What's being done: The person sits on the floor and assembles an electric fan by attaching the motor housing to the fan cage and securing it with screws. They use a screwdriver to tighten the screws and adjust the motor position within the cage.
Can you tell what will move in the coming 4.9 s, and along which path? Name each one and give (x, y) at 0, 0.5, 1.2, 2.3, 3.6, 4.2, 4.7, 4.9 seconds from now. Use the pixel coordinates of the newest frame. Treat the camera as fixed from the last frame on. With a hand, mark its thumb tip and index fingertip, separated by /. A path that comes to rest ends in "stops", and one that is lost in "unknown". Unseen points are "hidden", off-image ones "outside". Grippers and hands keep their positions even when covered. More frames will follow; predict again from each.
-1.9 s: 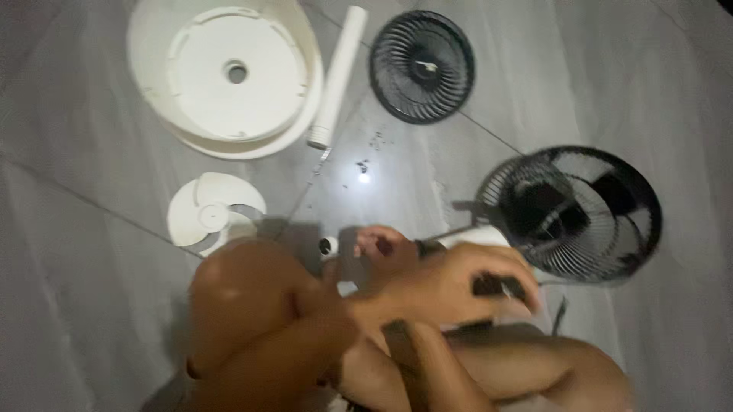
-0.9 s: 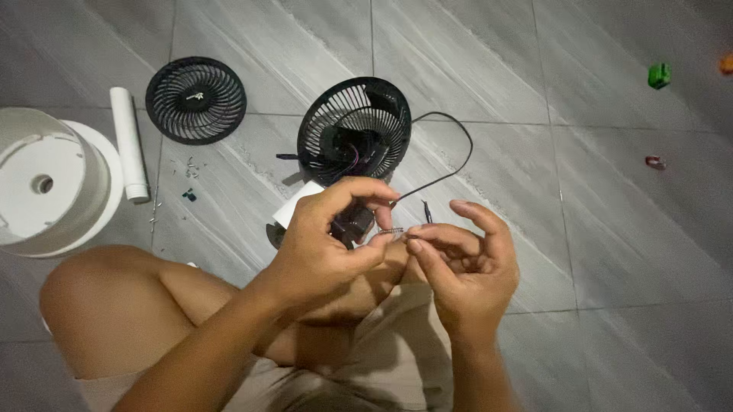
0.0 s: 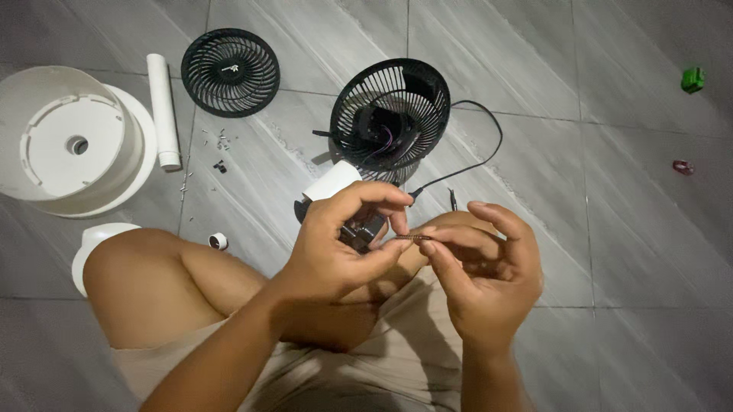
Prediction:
black plastic bracket arm: (361, 229) (359, 232) (338, 260) (361, 259) (348, 244) (357, 242) (343, 235) (339, 231)
deep black fan cage: (389, 116) (389, 116) (389, 116) (389, 116) (389, 116) (389, 116) (403, 109) (399, 114)
small metal spring pin: (413, 237) (408, 242) (392, 271) (369, 231) hidden hidden hidden hidden
left hand: (402, 242)/(407, 201) (398, 245)/(404, 202) (387, 274)/(379, 226) (350, 211)/(383, 192) (331, 191)/(359, 185) (341, 200)/(371, 182) (330, 199)/(348, 173) (326, 197)/(347, 173)
right hand: (430, 239)/(475, 204) (423, 247)/(455, 202) (405, 266)/(413, 241) (372, 234)/(376, 225) (359, 250)/(344, 209) (412, 217)/(413, 188) (433, 133)/(440, 134) (425, 149)/(428, 147)

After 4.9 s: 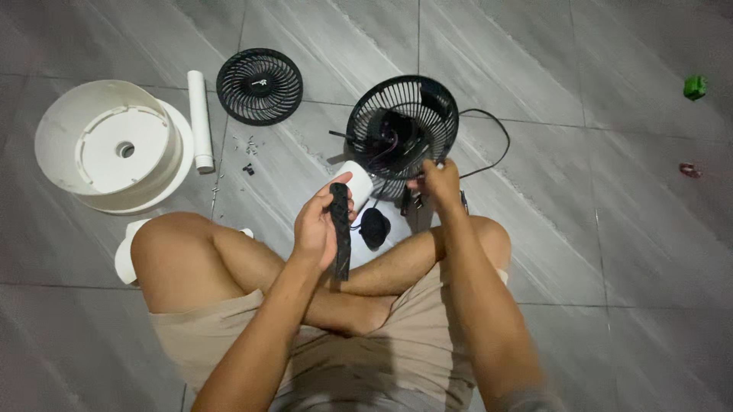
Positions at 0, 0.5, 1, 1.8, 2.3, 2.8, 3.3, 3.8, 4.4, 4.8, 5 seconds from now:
black plastic bracket arm: (340, 229) (338, 230) (365, 220) (415, 219) (421, 211) (423, 211) (421, 213) (414, 210) (405, 204) stops
deep black fan cage: (402, 127) (384, 161) (387, 160) (388, 162) (391, 168) stops
black motor housing with motor: (384, 137) (384, 137) (384, 137) (384, 137) (364, 172) (369, 185) (384, 190) (383, 188) (377, 196) stops
left hand: (329, 197)/(349, 177) (327, 196)/(346, 178) (356, 190)/(374, 173) (366, 118)/(361, 118) (381, 158)/(367, 157) (383, 173)/(370, 174) (384, 194)/(366, 167) (378, 201)/(373, 163) (367, 182)/(350, 177) (369, 180)/(352, 179) (362, 180)/(355, 175)
right hand: (427, 159)/(431, 158) (415, 192)/(414, 191) (405, 207)/(402, 209) (413, 199)/(413, 205) (419, 184)/(417, 190) (420, 182)/(421, 189) (419, 186)/(418, 190) (414, 186)/(415, 191) (400, 183)/(401, 186) (399, 180)/(397, 183) (398, 180)/(395, 181)

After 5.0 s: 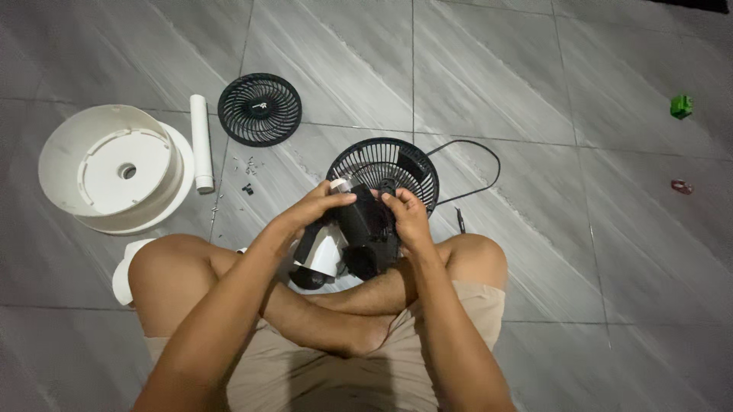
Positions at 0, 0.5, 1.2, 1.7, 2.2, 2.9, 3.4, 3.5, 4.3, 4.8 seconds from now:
black plastic bracket arm: (392, 217) (387, 219) (376, 199) (370, 193) (370, 192) (372, 197) (380, 226) (380, 233) (400, 228) (373, 232)
black motor housing with motor: (360, 211) (353, 208) (342, 207) (340, 204) (333, 200) (334, 204) (353, 208) (360, 206) (383, 199) (363, 196)
left hand: (351, 195)/(345, 191) (343, 200)/(344, 177) (348, 204)/(339, 179) (356, 209)/(339, 180) (359, 214)/(334, 178) (359, 216)/(335, 177) (363, 212)/(356, 183) (365, 211)/(361, 184) (384, 208)/(381, 165) (364, 216)/(348, 178)
right hand: (386, 195)/(383, 196) (381, 198)/(388, 198) (371, 197)/(383, 193) (370, 201)/(382, 197) (370, 200)/(381, 202) (369, 204)/(381, 205) (368, 212)/(375, 217) (371, 212)/(372, 219) (401, 208)/(397, 211) (372, 213)/(381, 211)

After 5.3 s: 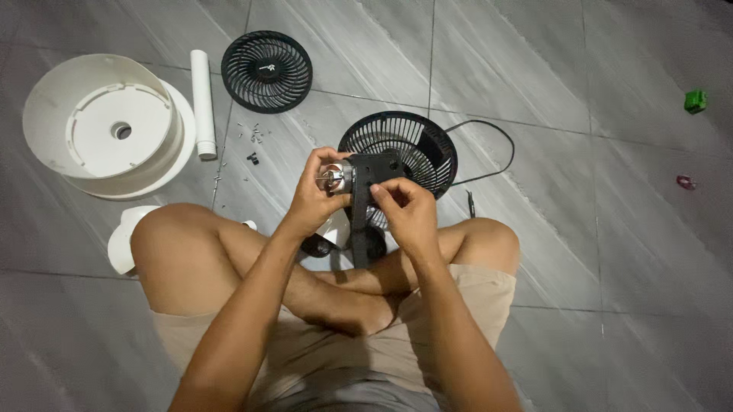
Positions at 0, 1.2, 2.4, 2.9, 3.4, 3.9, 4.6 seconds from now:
black plastic bracket arm: (360, 217) (376, 212) (356, 212) (355, 201) (358, 196) (351, 189) (347, 187)
black motor housing with motor: (366, 175) (362, 179) (353, 174) (349, 161) (347, 166) (332, 154) (328, 154)
left hand: (358, 197)/(341, 157) (350, 181)/(339, 157) (333, 176)/(323, 157) (327, 168)/(317, 150) (335, 165)/(324, 150) (334, 157)/(326, 148) (331, 156)/(324, 148)
right hand: (376, 187)/(376, 190) (370, 186)/(376, 180) (376, 167)/(377, 170) (374, 118)/(372, 120) (258, 107)/(253, 104) (242, 131)/(240, 133) (247, 131)/(246, 127)

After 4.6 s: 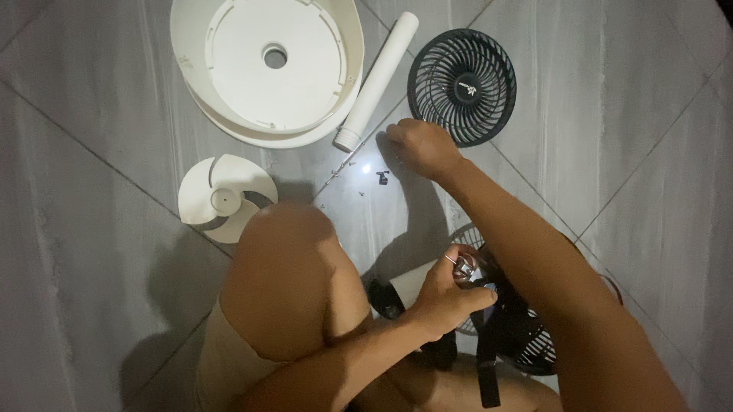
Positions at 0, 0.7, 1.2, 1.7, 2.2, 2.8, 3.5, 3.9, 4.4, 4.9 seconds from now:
black plastic bracket arm: (487, 346) (494, 348) (497, 352) (493, 350) (495, 352) (482, 348) (476, 354) (471, 348) (465, 364) (445, 333)
black motor housing with motor: (486, 284) (499, 293) (502, 297) (501, 296) (499, 295) (488, 297) (480, 302) (477, 296) (467, 288) (475, 303)
small metal screw: hidden hidden hidden hidden hidden (532, 266) (493, 319) (492, 323) (492, 326) (462, 289)
left hand: (492, 296)/(482, 266) (499, 299)/(488, 265) (502, 304)/(489, 267) (500, 304)/(486, 269) (502, 303)/(488, 270) (488, 308)/(479, 267) (482, 314)/(478, 274) (479, 309)/(477, 272) (473, 304)/(474, 268) (457, 297)/(463, 265)
right hand: (395, 146)/(397, 140) (432, 161)/(427, 150) (408, 171)/(403, 163) (424, 169)/(421, 160) (395, 169)/(393, 165) (536, 268)/(534, 262) (503, 329)/(501, 325) (502, 332)/(505, 325) (494, 326)/(506, 329) outside/(627, 388)

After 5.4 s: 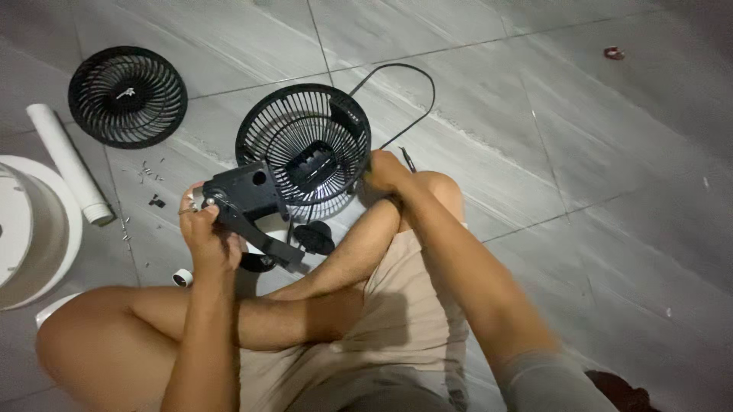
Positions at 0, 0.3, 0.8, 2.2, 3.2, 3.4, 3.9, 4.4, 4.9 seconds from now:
deep black fan cage: (304, 145) (283, 137) (271, 126) stops
black motor housing with motor: (238, 195) (233, 192) (226, 190) (212, 191) stops
small metal screw: (211, 201) (203, 201) (201, 198) (217, 197) (222, 201) (226, 200) (222, 198) stops
black-handled screwdriver: hidden (345, 155) (369, 146) (196, 227) (191, 227) (196, 222) (187, 219) (178, 224) (186, 214)
left hand: (213, 208)/(205, 184) (209, 209)/(199, 184) (205, 205)/(185, 183) (215, 203)/(178, 182) (219, 205)/(182, 185) stops
right hand: (361, 170)/(362, 164) (346, 158)/(343, 145) (364, 143)/(377, 150) (222, 231)/(203, 218) (212, 235)/(205, 219) (208, 232)/(222, 214) (199, 223)/(219, 208) (187, 228)/(203, 212) (200, 231)/(220, 209)

